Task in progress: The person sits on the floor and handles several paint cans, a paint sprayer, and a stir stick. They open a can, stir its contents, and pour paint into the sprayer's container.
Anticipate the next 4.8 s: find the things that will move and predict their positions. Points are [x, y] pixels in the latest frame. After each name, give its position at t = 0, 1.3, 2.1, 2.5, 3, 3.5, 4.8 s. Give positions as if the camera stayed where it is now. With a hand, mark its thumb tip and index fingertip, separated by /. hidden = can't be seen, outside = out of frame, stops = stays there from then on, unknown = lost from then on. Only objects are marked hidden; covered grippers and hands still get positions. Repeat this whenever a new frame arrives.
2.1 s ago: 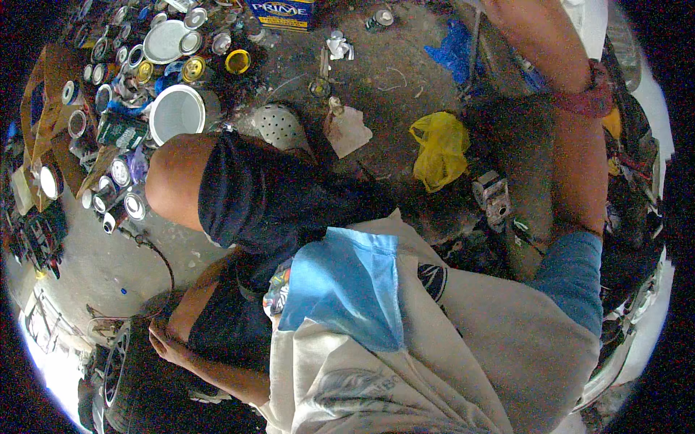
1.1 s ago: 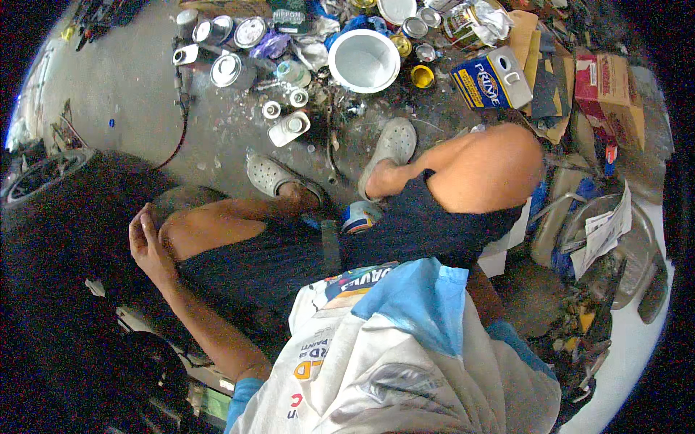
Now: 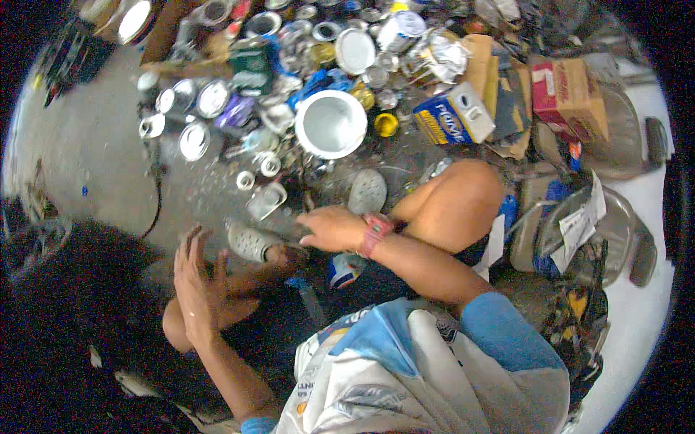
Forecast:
red and green rectangular can: [267, 200] [267, 200] [267, 200] [272, 192] [211, 209] [201, 189] [189, 191]
flat metal stir stick: hidden [148, 203] [189, 226] [225, 209] [172, 241] [177, 237] hidden
metal-handled hammer: hidden hidden [313, 198] [317, 187] [321, 205] [234, 187] [252, 181]
left hand: [218, 255]/[205, 233] [202, 220]/[197, 186] [234, 213]/[230, 203] [276, 212]/[263, 196] [224, 220]/[202, 216] [208, 194]/[192, 199] [178, 199]/[172, 187]
right hand: [306, 240]/[305, 218] [204, 208]/[206, 212] [305, 211]/[315, 198] [314, 212]/[319, 205] [317, 232]/[322, 224] [266, 224]/[266, 220] [271, 213]/[272, 206]

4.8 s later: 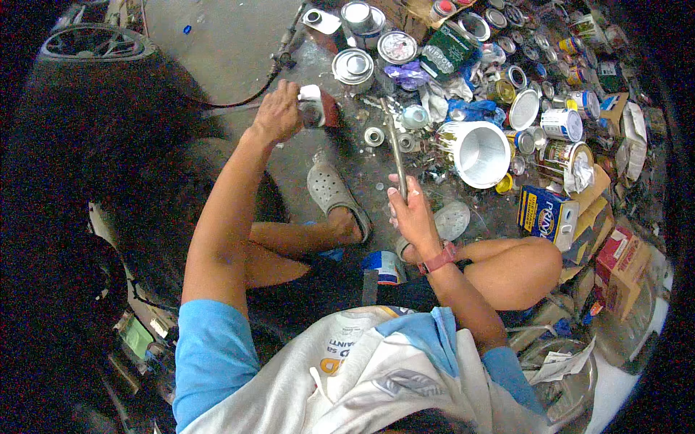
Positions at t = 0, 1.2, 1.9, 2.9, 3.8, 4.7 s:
flat metal stir stick: hidden [245, 133] [249, 113] [254, 112] stops
metal-handled hammer: [395, 150] [368, 116] [355, 102] [323, 81] [390, 39] [326, 84]
left hand: [294, 105]/[297, 89] [308, 98]/[295, 87] [291, 96]/[289, 92] [297, 95]/[293, 95] [307, 98]/[299, 94] [298, 100]/[296, 102]
right hand: [390, 189]/[391, 182] [379, 152]/[374, 153] [348, 140]/[346, 158] [333, 114]/[339, 124] [344, 90]/[335, 101] [323, 105]/[331, 109]

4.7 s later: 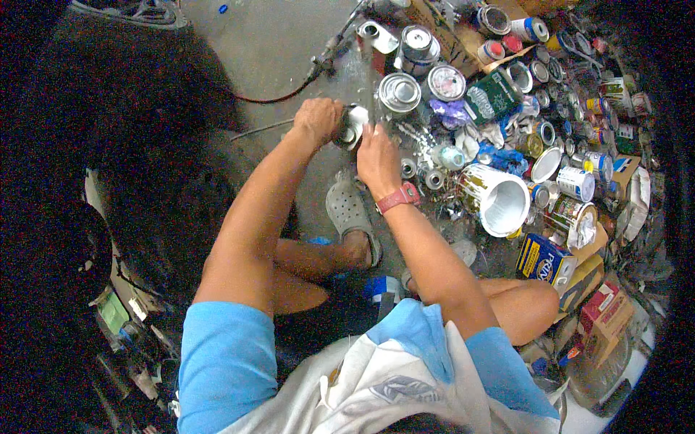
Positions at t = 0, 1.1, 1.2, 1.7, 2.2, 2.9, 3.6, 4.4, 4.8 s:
flat metal stir stick: [287, 123] [273, 72] [274, 68] [264, 160] [281, 167] [281, 172] [277, 175] [280, 174] [268, 138]
metal-handled hammer: [370, 106] [384, 98] [386, 93] [396, 111] [360, 151] [355, 156] [349, 150] [389, 169] [385, 165]
left hand: [335, 114]/[331, 116] [339, 110]/[328, 111] [335, 103]/[322, 107] [311, 147]/[308, 141] [326, 155]/[321, 154] [326, 159]/[324, 157] [325, 161]/[325, 153] [324, 150]/[321, 150] [315, 116]/[316, 101]
right hand: [364, 129]/[369, 133] [337, 136]/[373, 128] [338, 134]/[371, 128] [386, 153]/[388, 160] [366, 184]/[369, 191] [359, 187]/[367, 179] [358, 173]/[366, 178] [382, 191]/[388, 187] [379, 184]/[383, 183]

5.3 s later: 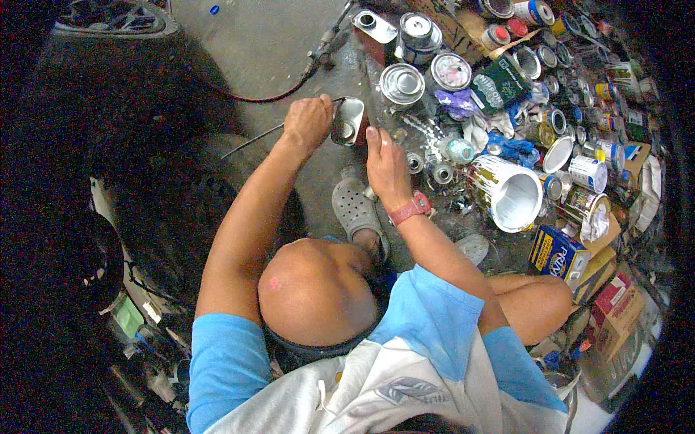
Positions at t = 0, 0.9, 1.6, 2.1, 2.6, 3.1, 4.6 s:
flat metal stir stick: [278, 127] [245, 98] [338, 25] [548, 165] [588, 302] hidden hidden
metal-handled hammer: [371, 109] hidden [543, 305] [530, 282] hidden hidden hidden
paint spray gun with metal cup: [333, 39] [333, 39] [333, 39] [333, 39] [333, 39] [333, 39] outside
left hand: [326, 106]/[318, 110] [320, 103]/[316, 104] outside [550, 146]/[548, 115] [581, 309]/[596, 309] outside [282, 33]/[274, 51]
right hand: [368, 131]/[372, 137] [406, 214]/[411, 214] [535, 321]/[530, 317] [532, 279]/[532, 276] [601, 293]/[604, 282] [567, 288]/[571, 285] [330, 134]/[367, 129]

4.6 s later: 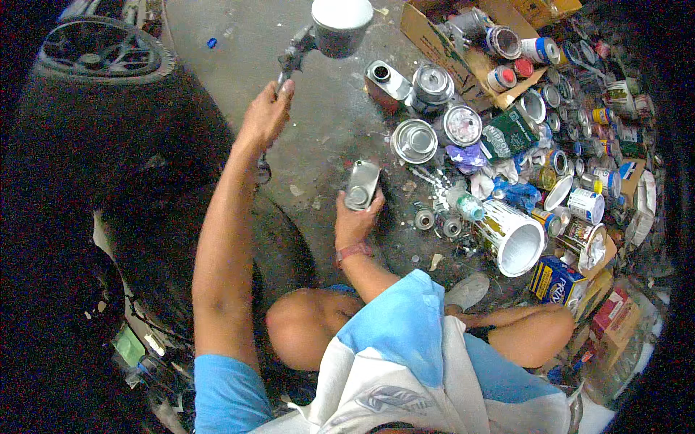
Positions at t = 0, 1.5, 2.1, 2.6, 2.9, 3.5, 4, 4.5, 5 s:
red and green rectangular can: [363, 186] [377, 198] [377, 198] [377, 198] [375, 187] [518, 193] [571, 217] [580, 224] [578, 233]
paint spray gun with metal cup: [304, 46] [391, 130] [371, 107] [352, 90] [343, 93] [360, 102] [409, 118] [414, 123] [416, 131]
white round spray cup lid: [342, 12] [421, 98] [467, 94] hidden hidden hidden hidden hidden hidden
left hand: [291, 84]/[281, 102] [357, 156]/[339, 149] [331, 144]/[321, 142] [324, 134]/[318, 129] [316, 135]/[312, 131] [332, 139]/[325, 140] [371, 159]/[358, 152] [374, 164]/[363, 152] [374, 169]/[362, 155]
right hand: [341, 190]/[378, 185] [444, 170]/[471, 115] [464, 101]/[496, 87] [398, 185]/[439, 154] [365, 199]/[389, 179] [501, 209]/[542, 177] [556, 224]/[593, 168] [562, 223]/[594, 170] [564, 222]/[591, 172]

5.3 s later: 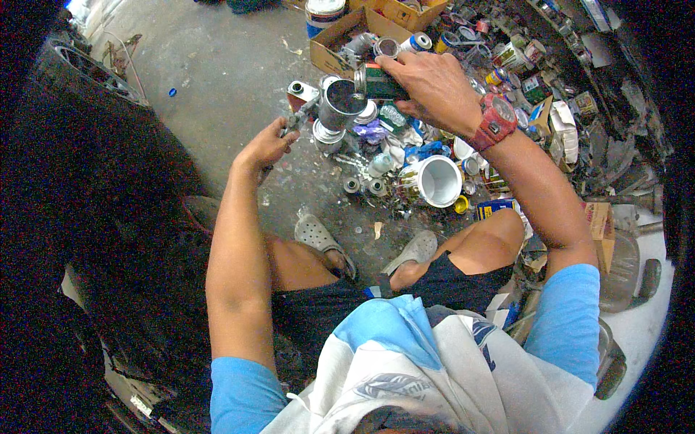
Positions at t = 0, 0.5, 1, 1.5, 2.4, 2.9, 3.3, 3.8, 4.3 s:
right hand: [402, 98]/[385, 63] [402, 96]/[380, 63] [395, 91]/[376, 68] [392, 84]/[383, 72] [400, 94]/[375, 62] [386, 94]/[373, 60] [384, 92]/[371, 58] [394, 87]/[386, 57] [400, 100]/[386, 59]

